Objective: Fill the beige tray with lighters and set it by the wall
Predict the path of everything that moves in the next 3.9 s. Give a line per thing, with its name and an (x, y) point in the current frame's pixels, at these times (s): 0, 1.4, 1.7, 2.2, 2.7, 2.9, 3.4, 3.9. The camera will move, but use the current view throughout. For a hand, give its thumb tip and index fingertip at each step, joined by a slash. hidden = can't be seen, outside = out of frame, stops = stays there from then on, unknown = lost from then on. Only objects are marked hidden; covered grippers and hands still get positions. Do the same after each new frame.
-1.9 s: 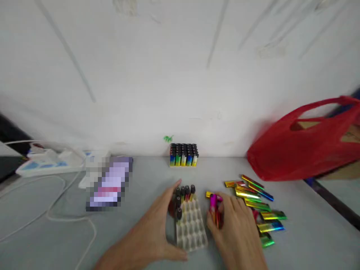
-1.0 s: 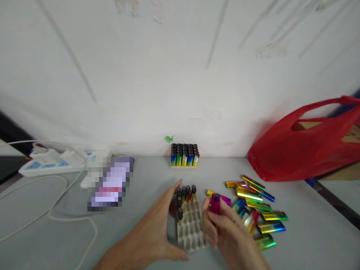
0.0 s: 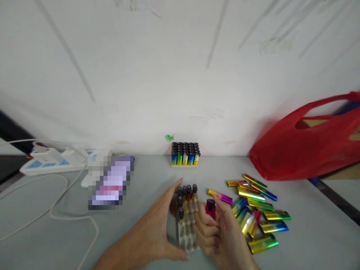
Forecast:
magenta and gold lighter: (211, 209) (210, 186) (204, 187) (198, 192) stops
red and gold lighter: (227, 226) (227, 226) (227, 226) (227, 226) (227, 226) (227, 226) (227, 226) (219, 209)
left hand: (186, 264)/(180, 180) (186, 263)/(180, 181) (186, 262)/(180, 182) (186, 265)/(181, 182) (187, 264)/(182, 182) (187, 262)/(183, 182) (187, 264)/(182, 182) (192, 260)/(182, 182)
right hand: (211, 195)/(211, 225) (213, 175)/(202, 182) (204, 177)/(198, 181) (200, 186)/(193, 184) (228, 187)/(224, 185) (209, 195)/(203, 184) (225, 201)/(228, 207) (216, 202)/(215, 209)

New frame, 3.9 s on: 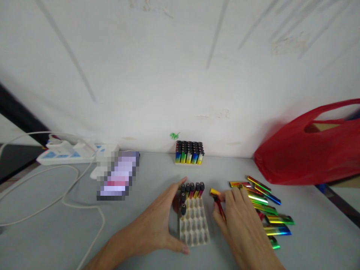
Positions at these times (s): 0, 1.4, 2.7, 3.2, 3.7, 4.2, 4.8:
red and gold lighter: (220, 208) (228, 196) (227, 200) (220, 204) (191, 229) (189, 220) (189, 206)
left hand: (192, 255)/(185, 179) (189, 244)/(185, 181) (186, 259)/(184, 182) (186, 257)/(183, 181) (189, 261)/(185, 181) (190, 258)/(185, 181) (185, 259)/(183, 180)
right hand: (217, 202)/(216, 208) (228, 180)/(226, 208) (223, 189)/(228, 215) (221, 187)/(212, 206) (187, 250)/(182, 232) (185, 235)/(182, 222) (217, 205)/(211, 203)

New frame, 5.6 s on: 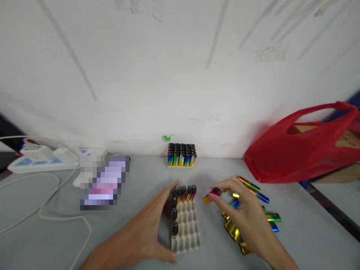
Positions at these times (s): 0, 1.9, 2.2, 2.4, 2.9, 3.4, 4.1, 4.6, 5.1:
beige lighter tray: (186, 227) (182, 205) (182, 208) (182, 210) (185, 220) (185, 220) (185, 223) stops
magenta and gold lighter: (213, 195) (211, 197) (210, 199) (210, 201) (211, 203) (209, 203) (209, 206) (206, 206) (195, 218)
left hand: (179, 264)/(178, 184) (182, 226)/(159, 170) unknown
right hand: (211, 192)/(211, 194) (207, 187)/(215, 212) (207, 185)/(214, 213) (207, 187)/(215, 215) (205, 191)/(213, 216) (208, 189)/(213, 218) (205, 194)/(212, 220) (202, 191)/(203, 219) (193, 225)/(187, 220)

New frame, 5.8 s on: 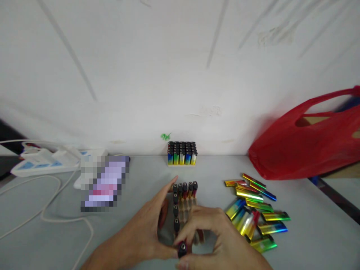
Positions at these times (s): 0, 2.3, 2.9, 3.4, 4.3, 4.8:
magenta and gold lighter: (182, 249) (175, 244) stops
silver and gold lighter: (234, 183) (210, 189) (217, 191) (217, 194) (214, 198) (201, 204)
left hand: (183, 263)/(176, 179) (178, 266)/(173, 178) (174, 262)/(174, 179) unknown
right hand: outside/(173, 250) (214, 195)/(205, 189) (215, 178)/(221, 208) (214, 181)/(220, 208) (210, 187)/(217, 211) (200, 204)/(193, 205)

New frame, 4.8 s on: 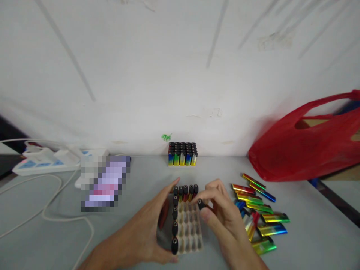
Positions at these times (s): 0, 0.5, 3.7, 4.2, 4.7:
silver and gold lighter: (202, 205) (186, 209) (181, 203) stops
red and gold lighter: (244, 189) (244, 189) (218, 198) stops
right hand: (200, 204)/(194, 206) (186, 216)/(179, 207) (213, 187)/(220, 212) (213, 184)/(218, 212) (211, 184)/(217, 211)

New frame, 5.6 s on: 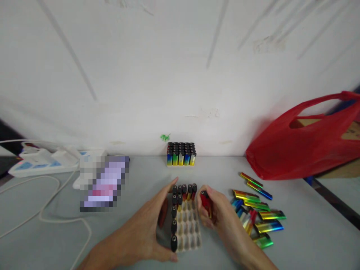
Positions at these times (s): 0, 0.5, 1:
red and gold lighter: (211, 201) (209, 202) (197, 210)

